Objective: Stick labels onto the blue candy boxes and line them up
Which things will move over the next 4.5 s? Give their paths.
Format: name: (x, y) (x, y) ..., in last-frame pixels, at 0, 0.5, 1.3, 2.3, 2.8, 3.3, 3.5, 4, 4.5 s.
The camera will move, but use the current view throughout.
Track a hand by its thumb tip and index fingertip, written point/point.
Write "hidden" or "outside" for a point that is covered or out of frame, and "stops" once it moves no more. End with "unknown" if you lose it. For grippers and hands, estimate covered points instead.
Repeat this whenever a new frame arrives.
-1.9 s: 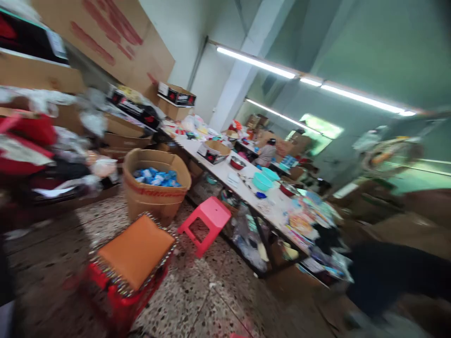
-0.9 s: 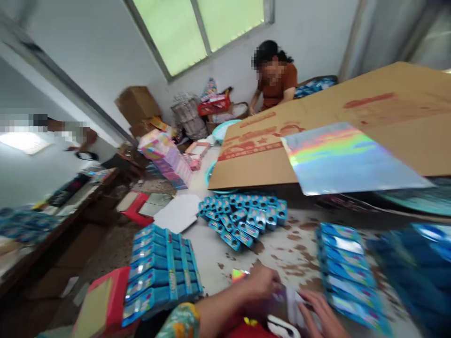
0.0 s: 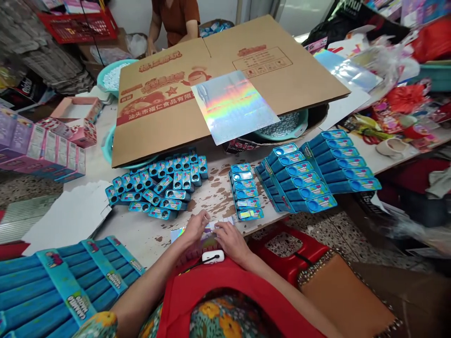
holographic label sheet: (203, 235) (212, 234) (212, 234) (201, 238) (210, 229) (210, 229) (210, 229) (207, 231) (196, 235)
left hand: (208, 220)/(209, 220) (240, 208)/(237, 216) (233, 199)/(232, 195) (203, 220)/(203, 224) (228, 207)/(224, 216) (236, 184)/(234, 183) (235, 189)/(233, 190) (207, 218)/(205, 215) (194, 223)/(194, 228)
right hand: (217, 237)/(214, 233) (246, 203)/(246, 204) (255, 189)/(259, 185) (212, 233)/(205, 223) (233, 204)/(232, 206) (246, 181)/(251, 181) (248, 181)/(255, 179) (248, 192)/(258, 183) (211, 226)/(208, 219)

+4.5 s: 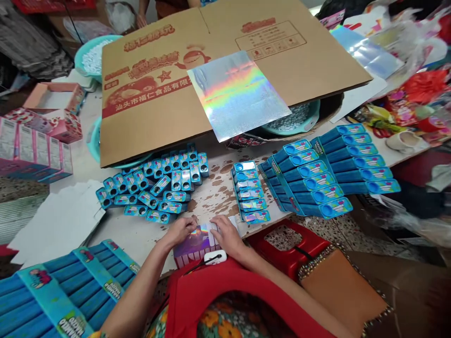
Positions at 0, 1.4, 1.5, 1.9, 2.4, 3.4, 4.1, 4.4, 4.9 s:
holographic label sheet: (197, 242) (209, 234) (209, 234) (209, 234) (199, 240) stops
left hand: (195, 227)/(195, 232) (237, 175)/(237, 172) (237, 175)/(236, 171) (227, 195)/(226, 194) (193, 226)/(193, 230) stops
right hand: (213, 230)/(209, 222) (250, 173)/(251, 174) (249, 172)/(251, 173) (258, 172)/(261, 169) (201, 229)/(197, 220) (205, 238)/(195, 230) (204, 238)/(196, 225) (204, 239)/(200, 231) (204, 238)/(196, 224)

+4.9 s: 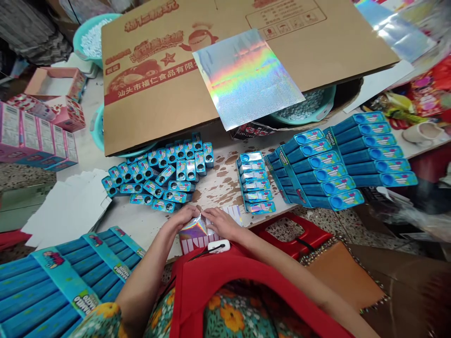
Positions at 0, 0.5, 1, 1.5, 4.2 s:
holographic label sheet: (202, 229) (203, 228) (212, 228) (212, 228) (210, 234)
pack of blue candy boxes: (255, 182) (255, 182) (255, 182) (255, 184) (144, 270)
left hand: (199, 216)/(198, 217) (200, 214)/(197, 218) (227, 205)/(227, 203) (241, 157)/(241, 153) unknown
right hand: (209, 227)/(201, 213) (208, 224)/(204, 217) (231, 205)/(234, 207) (255, 154)/(257, 157) (202, 226)/(201, 210)

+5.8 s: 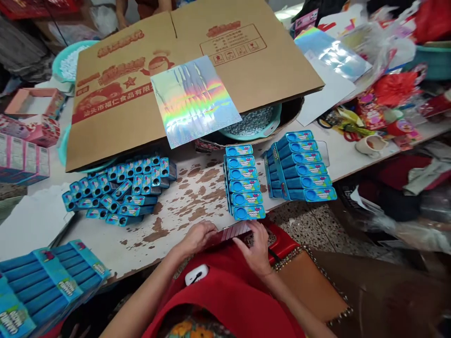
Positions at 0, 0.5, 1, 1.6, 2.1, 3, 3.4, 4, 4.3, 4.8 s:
holographic label sheet: (229, 233) (232, 238) (230, 235) (235, 232) (236, 234) (230, 236) (232, 229) (232, 229) (227, 228) (216, 240)
left hand: (216, 232)/(217, 238) (207, 229)/(205, 232) (218, 226)/(217, 229) (212, 225)/(213, 229) (226, 242)/(227, 243) (216, 221)/(216, 217) (204, 231)/(204, 236) (206, 229)/(203, 234) (204, 226)/(202, 232) (219, 228)/(220, 231)
right hand: (237, 235)/(248, 220) (231, 232)/(233, 235) (230, 226)/(232, 228) (222, 241)/(216, 232) (233, 241)/(234, 243) (267, 215)/(276, 209) (211, 240)/(206, 229) (211, 237)/(208, 224) (213, 243)/(212, 239) (232, 227)/(233, 227)

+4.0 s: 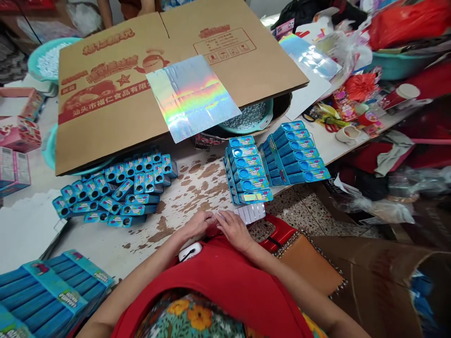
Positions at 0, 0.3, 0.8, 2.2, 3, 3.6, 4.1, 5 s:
left hand: (215, 220)/(212, 225) (213, 217)/(211, 223) (236, 208)/(235, 213) (207, 218)/(209, 217) (208, 213)/(210, 211) (238, 172)/(237, 168) (224, 194)/(221, 191) (203, 221)/(204, 216)
right hand: (221, 226)/(217, 215) (224, 231)/(221, 229) (248, 207)/(248, 207) (217, 227)/(210, 219) (223, 227)/(223, 229) (252, 169)/(254, 171) (269, 173)/(271, 167) (212, 233)/(213, 234)

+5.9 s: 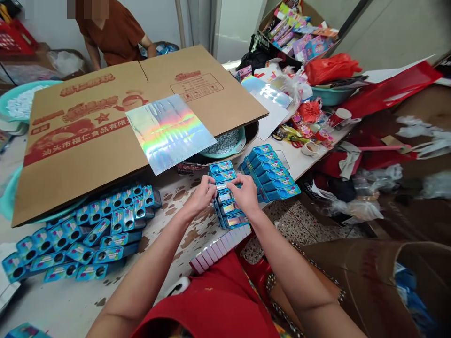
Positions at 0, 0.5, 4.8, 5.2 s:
holographic label sheet: (220, 249) (220, 249) (223, 255) (219, 298)
left hand: (216, 188)/(215, 185) (212, 208)/(208, 209) outside/(159, 309) (145, 333)/(138, 288)
right hand: (229, 183)/(234, 182) (252, 193)/(251, 192) unknown

